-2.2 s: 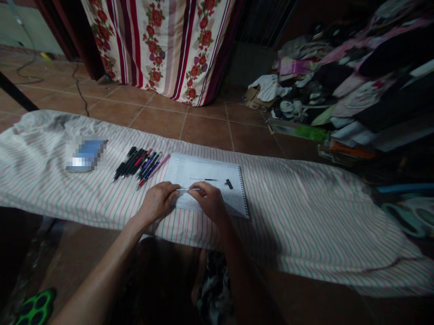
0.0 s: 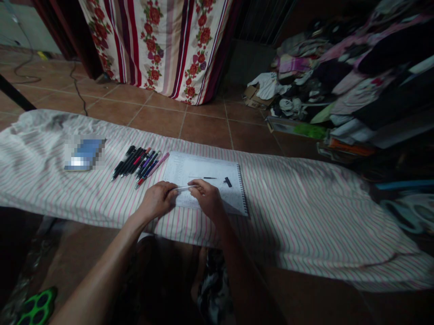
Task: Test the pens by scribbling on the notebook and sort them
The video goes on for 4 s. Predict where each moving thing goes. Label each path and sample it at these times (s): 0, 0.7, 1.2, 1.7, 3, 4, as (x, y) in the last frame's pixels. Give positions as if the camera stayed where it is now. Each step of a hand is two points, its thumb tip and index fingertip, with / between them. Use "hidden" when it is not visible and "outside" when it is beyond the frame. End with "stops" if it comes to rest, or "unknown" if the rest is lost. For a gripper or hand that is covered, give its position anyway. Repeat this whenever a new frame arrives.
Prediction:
right hand: (191, 188)/(188, 186) (191, 188)/(189, 187) (192, 190)/(190, 188) (192, 190)/(190, 188) (199, 180)/(196, 176) (207, 171)/(203, 167)

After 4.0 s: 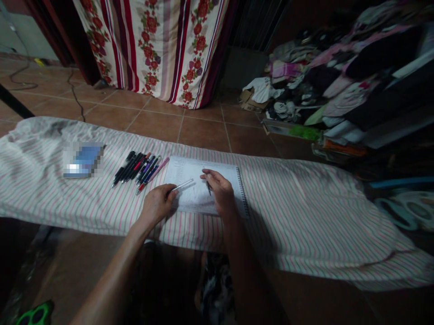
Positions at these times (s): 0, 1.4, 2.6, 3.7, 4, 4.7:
clear pen barrel: (181, 186) (191, 186) (190, 188) (185, 189) (182, 189) (182, 187)
thin ink refill: (207, 185) (223, 172) (215, 174) (196, 183) (192, 181) (190, 180)
left hand: (176, 191)/(177, 189) (184, 192)/(185, 189) (186, 193)/(187, 191) (188, 193)/(190, 195) (186, 192)/(188, 194) (186, 191)/(187, 190)
right hand: (208, 175)/(204, 172) (215, 173)/(209, 174) (207, 178)/(200, 176) (202, 179)/(198, 177) (215, 175)/(211, 172) (210, 191)/(208, 189)

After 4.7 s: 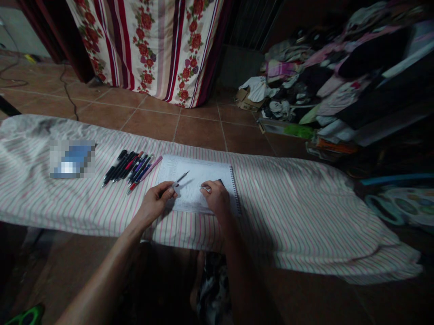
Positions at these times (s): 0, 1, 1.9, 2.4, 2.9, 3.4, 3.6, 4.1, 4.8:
clear pen barrel: (173, 186) (174, 187) (178, 189) (181, 191) stops
thin ink refill: (180, 179) (183, 180) (187, 182) (189, 184) stops
left hand: (177, 189)/(179, 188) (177, 191)/(179, 190) (182, 193)/(182, 190) stops
right hand: (203, 189)/(201, 188) (209, 178)/(210, 175) (210, 174)/(210, 171) (207, 175)/(209, 171) (206, 175)/(207, 172) (204, 176)/(205, 172) stops

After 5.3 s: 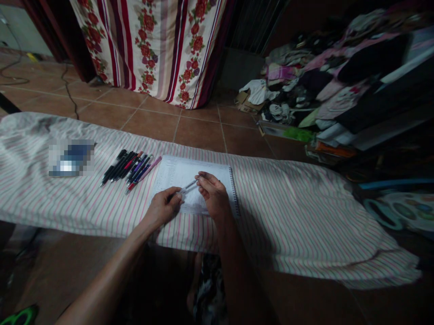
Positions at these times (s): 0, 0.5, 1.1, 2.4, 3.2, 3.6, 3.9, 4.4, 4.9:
right hand: (200, 178)/(200, 174) (196, 180)/(197, 176) (198, 178)/(197, 173) (199, 179)/(196, 176) (202, 176)/(201, 172) (225, 179)/(224, 176) (224, 185)/(221, 181) (222, 187)/(220, 181) (228, 186)/(227, 179)

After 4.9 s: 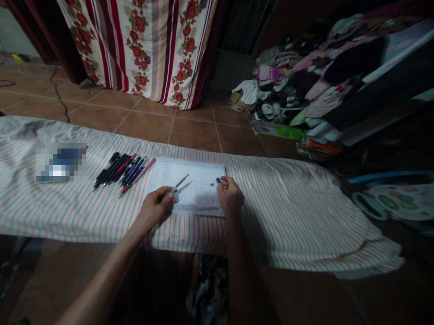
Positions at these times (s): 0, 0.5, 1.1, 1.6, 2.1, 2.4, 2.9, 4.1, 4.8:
black pen grip section: (219, 181) (219, 171) (209, 173) (201, 175) (201, 176) (202, 174) (199, 176) (196, 177) (193, 178)
right hand: (222, 185)/(221, 178) (220, 176)/(219, 171) (214, 173)/(213, 168) (202, 177)/(206, 164) (198, 180)/(200, 161) (198, 177)/(202, 167) (201, 173)/(203, 170) (196, 174)/(198, 171) (193, 176)/(195, 172)

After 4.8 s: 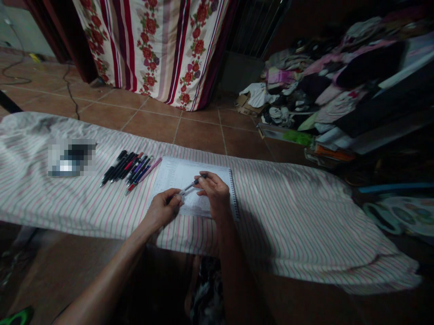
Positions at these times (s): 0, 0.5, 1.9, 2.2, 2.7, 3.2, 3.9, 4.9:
black pen grip section: (199, 180) (199, 180) (189, 185) (188, 186) (186, 186) (187, 184) (190, 184) (195, 184)
right hand: (200, 178)/(201, 174) (200, 178)/(201, 174) (190, 184)/(192, 181) (187, 186)/(190, 183) (185, 186)/(187, 184) (188, 184)/(187, 181) (188, 184)/(190, 184) (190, 182)/(191, 182)

